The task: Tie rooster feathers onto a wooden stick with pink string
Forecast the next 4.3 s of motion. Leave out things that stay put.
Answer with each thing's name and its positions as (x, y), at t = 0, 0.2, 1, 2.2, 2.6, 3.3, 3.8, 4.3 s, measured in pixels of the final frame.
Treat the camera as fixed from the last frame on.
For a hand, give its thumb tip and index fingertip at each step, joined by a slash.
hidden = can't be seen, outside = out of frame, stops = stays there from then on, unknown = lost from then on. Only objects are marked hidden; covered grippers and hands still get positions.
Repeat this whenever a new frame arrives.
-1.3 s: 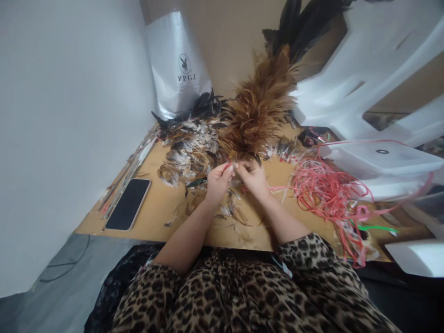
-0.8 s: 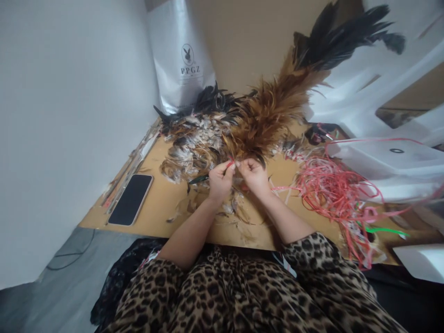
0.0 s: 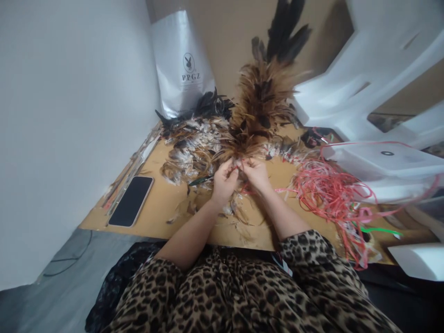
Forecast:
stick bound with brown and black feathers: (261, 97) (250, 103) (252, 103) (251, 108) (252, 104) (230, 109) (227, 111) (234, 109)
pink string: (279, 191) (280, 191) (277, 192) (282, 191) (283, 191) (268, 186) (268, 185) (283, 193)
left hand: (239, 169)/(237, 159) (237, 165)/(238, 160) (235, 166)/(234, 162) (236, 166)/(236, 163) (238, 166)/(237, 163) (231, 164)/(230, 162) stops
right hand: (236, 163)/(239, 167) (238, 164)/(239, 168) (234, 163)/(238, 169) (236, 164)/(237, 169) (237, 164)/(240, 171) (291, 152)/(296, 157) unknown

